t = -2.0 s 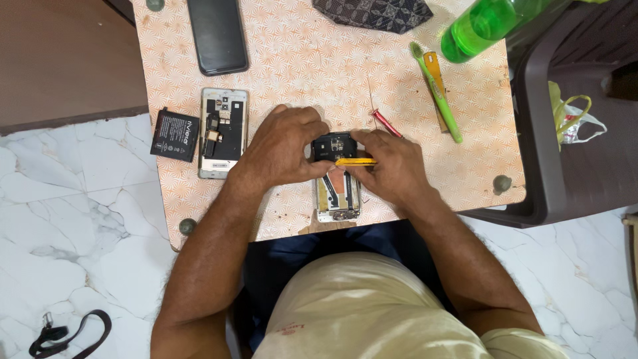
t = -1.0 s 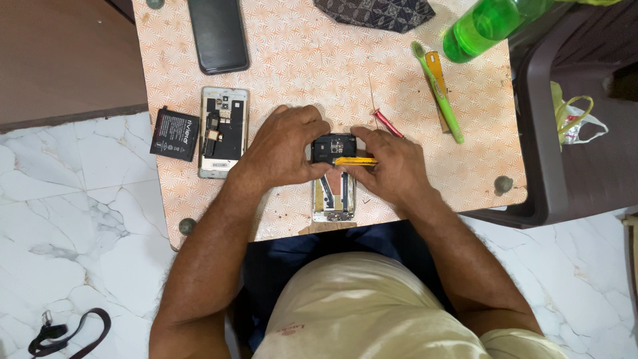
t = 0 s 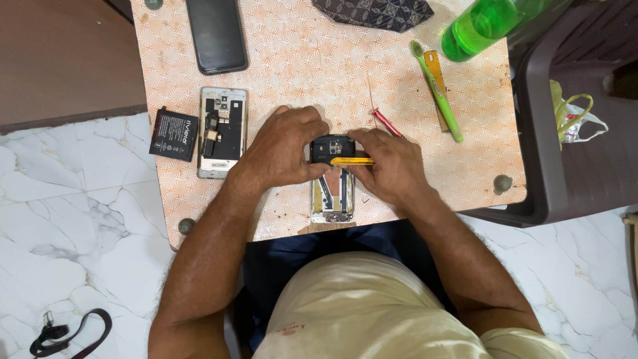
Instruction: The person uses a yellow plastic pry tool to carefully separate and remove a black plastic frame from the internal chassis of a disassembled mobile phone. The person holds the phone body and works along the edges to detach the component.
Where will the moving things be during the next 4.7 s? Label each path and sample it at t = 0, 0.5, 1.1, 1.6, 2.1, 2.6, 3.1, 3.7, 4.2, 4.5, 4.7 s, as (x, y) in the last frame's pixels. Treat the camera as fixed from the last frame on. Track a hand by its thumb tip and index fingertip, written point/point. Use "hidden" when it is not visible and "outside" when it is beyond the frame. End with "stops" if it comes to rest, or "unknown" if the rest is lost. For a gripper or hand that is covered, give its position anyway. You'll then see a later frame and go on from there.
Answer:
phone chassis with black frame: (333, 178) (333, 179) (332, 180) (333, 177) (332, 176) (335, 178) (336, 180) (340, 164) (348, 168) stops
yellow utility knife: (364, 162) (363, 161) (363, 161) (365, 162) (450, 115) (415, 128) (414, 121) stops
left hand: (323, 175)/(329, 133) (321, 176)/(326, 136) (321, 175)/(326, 137) (322, 173)/(328, 133) (324, 173)/(326, 129) (327, 175)/(329, 135) (330, 175)/(328, 139) (340, 171)/(329, 119) (337, 174)/(331, 121) (336, 174)/(333, 128) (339, 175)/(334, 126)
right hand: (344, 165)/(350, 131) (343, 167)/(350, 133) (344, 167)/(351, 133) (342, 166)/(352, 132) (439, 126)/(439, 117) (424, 137)/(429, 128) (394, 144)/(400, 132) (357, 164)/(357, 147) (364, 160)/(367, 121) (366, 164)/(373, 119) (368, 165)/(376, 122)

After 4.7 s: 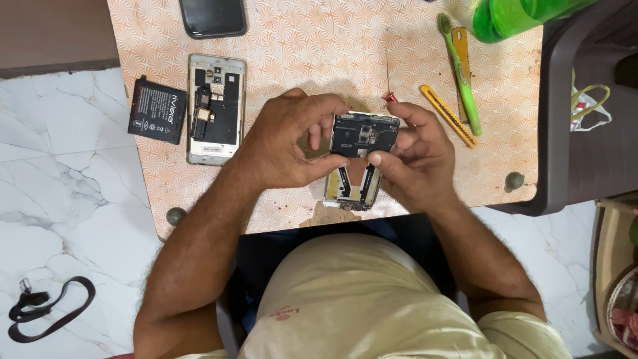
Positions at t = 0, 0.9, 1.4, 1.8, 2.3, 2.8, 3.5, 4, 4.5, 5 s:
left hand: (346, 169)/(347, 115) (349, 171)/(351, 115) (343, 165)/(346, 120) (342, 155)/(356, 93) (340, 148)/(353, 92) (338, 149)/(354, 91) (340, 151)/(359, 98) (343, 152)/(362, 93) (344, 155)/(359, 96) (347, 154)/(360, 104)
right hand: (379, 158)/(393, 108) (379, 156)/(395, 109) (376, 161)/(390, 112) (375, 157)/(389, 97) (375, 161)/(392, 102) (375, 160)/(396, 106) (374, 161)/(390, 118) (379, 153)/(404, 112) (380, 166)/(422, 134) (378, 165)/(419, 143)

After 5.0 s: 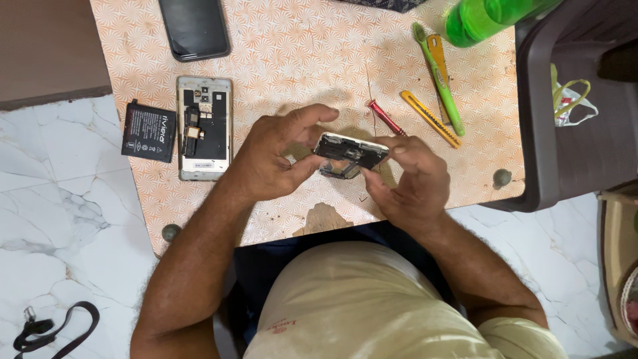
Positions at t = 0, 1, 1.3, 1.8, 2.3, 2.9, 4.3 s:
phone chassis with black frame: (347, 158) (306, 156) (298, 160) (295, 161) (298, 168) (309, 168) (312, 174)
yellow utility knife: (431, 120) (415, 120) (406, 137) (407, 150) (402, 135) (397, 150) (413, 150)
left hand: (329, 160)/(335, 111) (309, 132)/(321, 113) (305, 138)/(326, 118) (308, 137)/(332, 111) (306, 148)/(335, 122) (303, 152)/(334, 127) (316, 159)/(339, 136)
right hand: (360, 169)/(394, 146) (419, 137)/(423, 112) (411, 153)/(400, 126) (411, 156)/(405, 148) (396, 151)/(380, 131) (400, 159)/(392, 150) (422, 141)/(396, 142)

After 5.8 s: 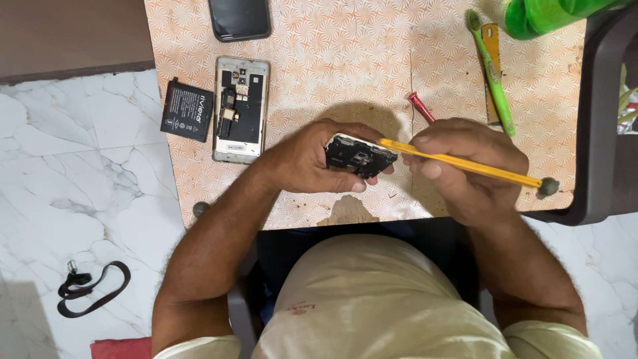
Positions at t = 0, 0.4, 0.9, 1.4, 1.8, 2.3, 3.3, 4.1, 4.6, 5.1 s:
phone chassis with black frame: (357, 160) (345, 148) (362, 216) (362, 216) (362, 216) (362, 216) (344, 147) (338, 132) (277, 106) (263, 81)
yellow utility knife: (459, 163) (429, 163) (423, 176) (423, 176) (423, 176) (416, 157) (409, 136) (503, 145) (461, 188) (425, 176)
red precision screwdriver: (426, 114) (426, 114) (426, 114) (426, 114) (426, 114) (426, 114) (426, 114) (426, 114) (426, 114) (426, 135)
left hand: (364, 192)/(386, 158) (365, 132)/(363, 110) (351, 138)/(321, 97) (198, 154)/(166, 103) (143, 152)/(129, 104) (460, 253)/(438, 187) (358, 148)/(323, 100) (359, 132)/(344, 103) (295, 94)/(287, 68) (256, 72)/(261, 46)
right hand: (429, 165)/(428, 147) (424, 166)/(414, 152) (360, 275)/(337, 228) (321, 151)/(213, 156) (259, 279)/(206, 235) (371, 127)/(364, 120) (404, 150)/(416, 115) (493, 125)/(492, 102) (450, 184)/(448, 175) (439, 147)/(438, 136)

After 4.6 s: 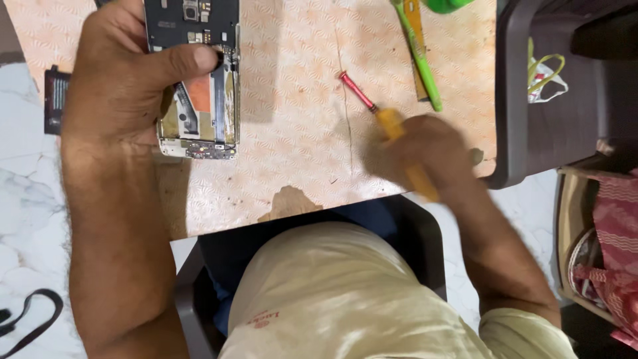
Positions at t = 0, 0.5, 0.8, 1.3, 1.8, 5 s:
phone chassis with black frame: (195, 68) (178, 44) (182, 43) (174, 43) (165, 39) hidden
yellow utility knife: (408, 154) (371, 141) (371, 141) (371, 141) (371, 141) (383, 112)
red precision screwdriver: (364, 98) (368, 99) (387, 75) (372, 58) stops
green toothbrush: (418, 52) (418, 52) (418, 52) (418, 36) (431, 31) (421, 52)
left hand: (215, 53)/(200, 19) (167, 31)/outside (164, 34)/(174, 14) (161, 35)/outside (149, 32)/outside unknown
right hand: (398, 153)/(395, 144) (383, 115)/(381, 102) (394, 99)/(393, 87) (423, 69)/(423, 53) (431, 45)/(447, 18) (398, 100)/(391, 103)

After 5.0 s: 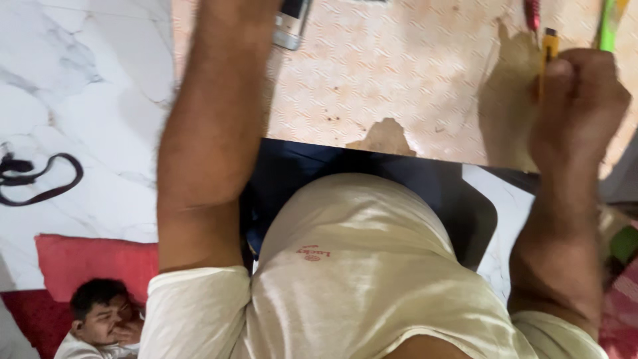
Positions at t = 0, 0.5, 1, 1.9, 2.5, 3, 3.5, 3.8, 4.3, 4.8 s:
phone chassis with black frame: hidden hidden hidden (401, 43) (418, 49) (451, 48) (447, 61) stops
yellow utility knife: (546, 66) (487, 76) (527, 44) (532, 63) (526, 92) (610, 41) (592, 64) (578, 61) (575, 34) (543, 23)
right hand: (559, 57)/(545, 59) (499, 56)/(479, 57) (529, 44)/(510, 40) (538, 64)/(525, 41) (534, 73)/(526, 50) (584, 37)/(560, 18) (536, 50)/(546, 35) (526, 50)/(539, 34) (532, 35)/(530, 23) (521, 21)/(510, 18)

